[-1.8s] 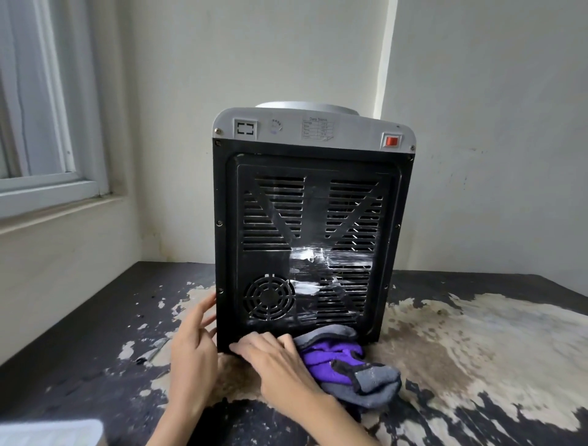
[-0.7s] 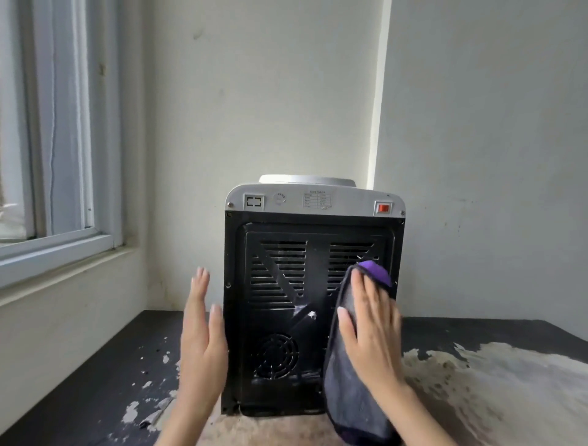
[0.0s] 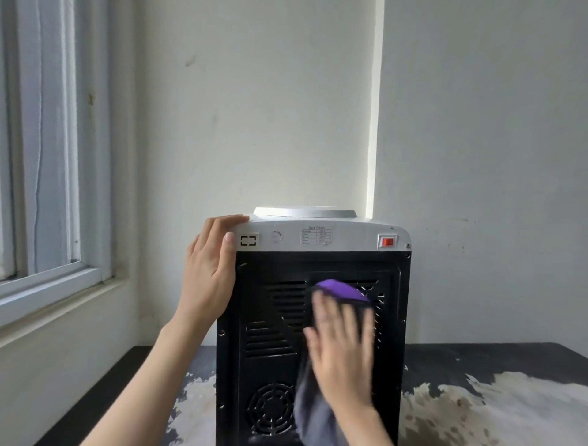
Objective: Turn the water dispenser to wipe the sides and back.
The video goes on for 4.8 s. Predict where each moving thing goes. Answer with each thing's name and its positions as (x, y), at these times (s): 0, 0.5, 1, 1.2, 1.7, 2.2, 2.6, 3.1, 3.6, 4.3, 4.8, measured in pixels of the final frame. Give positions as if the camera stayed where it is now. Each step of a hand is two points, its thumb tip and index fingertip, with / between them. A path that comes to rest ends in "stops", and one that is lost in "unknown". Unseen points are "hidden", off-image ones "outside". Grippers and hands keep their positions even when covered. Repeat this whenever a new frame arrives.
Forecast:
purple and grey cleaning cloth: (323, 368) (272, 370) (316, 379) (271, 392) (353, 386) (326, 398) (331, 394) (352, 406) (353, 422) (348, 427) (330, 423)
left hand: (227, 232)/(248, 222) (228, 231)/(246, 222) (232, 231)/(248, 221) (228, 230)/(246, 221) (236, 236)/(247, 221) (230, 234)/(246, 222) (234, 237)/(247, 221) (231, 239)/(244, 222) stops
right hand: (319, 320)/(336, 288) (238, 324)/(242, 295) (301, 320)/(320, 293) (255, 338)/(250, 306) (356, 355)/(366, 308) (350, 353)/(340, 306) (316, 362)/(313, 306) (378, 362)/(383, 313) (366, 379)/(360, 327) (365, 389)/(365, 340) (340, 393)/(332, 344)

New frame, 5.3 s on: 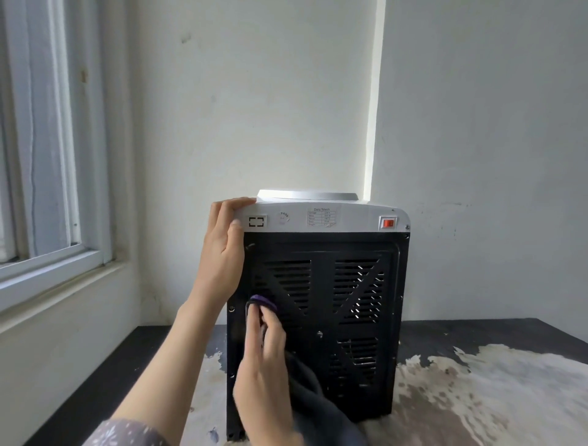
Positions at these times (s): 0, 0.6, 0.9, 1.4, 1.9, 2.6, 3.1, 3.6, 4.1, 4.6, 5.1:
purple and grey cleaning cloth: (299, 382) (285, 378) (295, 374) (296, 369) (300, 373) (284, 374) (299, 354) (330, 358) (361, 365) (355, 399) (345, 395)
left hand: (234, 222)/(254, 205) (231, 228)/(258, 205) (230, 226)/(257, 204) (230, 228)/(257, 203) (231, 227)/(258, 204) (231, 227)/(257, 203) (234, 224)/(258, 203) (235, 224)/(257, 202) (240, 230)/(253, 201) (254, 374)/(236, 337) (249, 393)/(230, 349)
right hand: (264, 350)/(260, 304) (296, 341)/(291, 299) (302, 348)/(290, 300) (272, 352)/(263, 303) (289, 356)/(289, 311) (260, 321)/(289, 281) (266, 285)/(302, 256) (276, 304)/(300, 260) (347, 311)/(378, 284) (267, 392)/(300, 341) (275, 367)/(282, 331)

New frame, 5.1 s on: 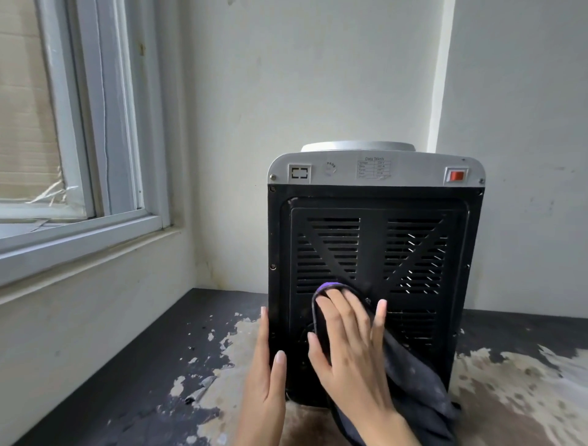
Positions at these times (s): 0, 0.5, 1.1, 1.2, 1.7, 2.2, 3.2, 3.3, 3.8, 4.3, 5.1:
purple and grey cleaning cloth: (390, 372) (388, 386) (381, 385) (382, 372) (359, 395) (359, 410) (336, 403) (353, 395) (381, 401) (384, 401) (378, 398)
left hand: (282, 353)/(266, 309) (280, 357)/(267, 313) (281, 359)/(269, 314) (279, 360)/(268, 314) (264, 359)/(269, 318) (263, 361)/(267, 320) (257, 356)/(269, 323) (255, 358)/(269, 323) (288, 369)/(262, 320) (311, 378)/(262, 326) (315, 387)/(293, 327)
right hand: (312, 333)/(321, 296) (326, 338)/(307, 306) (341, 332)/(320, 287) (340, 317)/(350, 276) (315, 392)/(294, 341) (334, 382)/(304, 355) (304, 349)/(287, 350) (296, 378)/(289, 386) (398, 385)/(366, 349) (372, 404)/(358, 342) (375, 404)/(378, 344)

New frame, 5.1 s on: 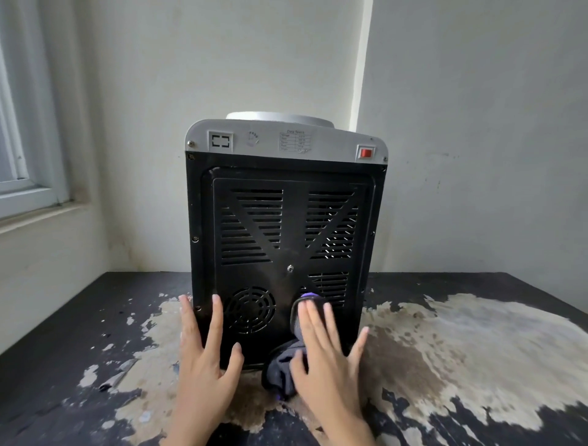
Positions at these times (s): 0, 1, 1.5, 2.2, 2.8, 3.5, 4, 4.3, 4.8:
purple and grey cleaning cloth: (299, 351) (310, 360) (299, 362) (310, 364) (309, 362) (309, 363) (297, 366) (295, 365) (303, 364)
right hand: (296, 356)/(300, 306) (331, 344)/(335, 300) (317, 345)/(297, 314) (340, 336)/(332, 313) (342, 338)/(330, 311) (334, 341)/(325, 316) (304, 348)/(300, 321) (311, 341)/(303, 316) (325, 334)/(317, 307)

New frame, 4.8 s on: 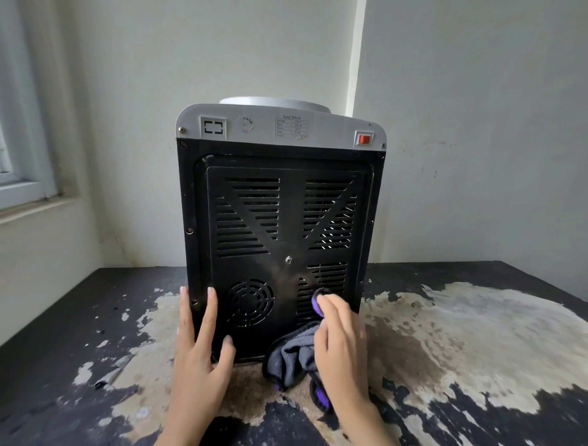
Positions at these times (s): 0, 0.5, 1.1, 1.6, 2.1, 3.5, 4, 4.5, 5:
purple and grey cleaning cloth: (303, 354) (299, 354) (301, 354) (330, 337) (311, 334) (328, 356) (322, 356) (319, 365) (317, 362)
left hand: (233, 332)/(216, 288) (233, 338)/(217, 287) (231, 339)/(215, 289) (251, 279)/(252, 234) (275, 156)/(266, 98) (271, 148)/(260, 102) stops
right hand: (325, 324)/(316, 297) (318, 328)/(304, 299) (325, 323)/(310, 292) (347, 277)/(357, 247) (288, 317)/(311, 276) (346, 307)/(331, 293) (325, 316)/(308, 303) (323, 321)/(302, 299) (327, 328)/(310, 310)

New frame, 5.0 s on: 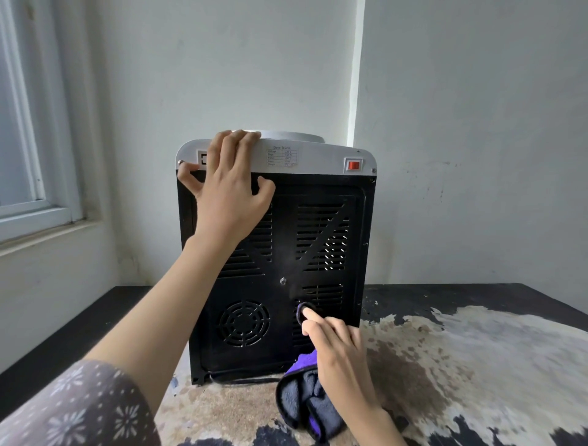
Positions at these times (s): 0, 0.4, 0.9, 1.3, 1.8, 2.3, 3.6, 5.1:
purple and grey cleaning cloth: (311, 386) (309, 386) (317, 383) (315, 383) (315, 387) (311, 393) (327, 388) (330, 387)
right hand: (322, 352)/(303, 332) (323, 349)/(295, 328) (344, 336)/(328, 325) (337, 349)/(314, 322) (340, 350)/(322, 342) (332, 367)/(306, 365) (309, 370)/(309, 357) (352, 355)/(343, 329)

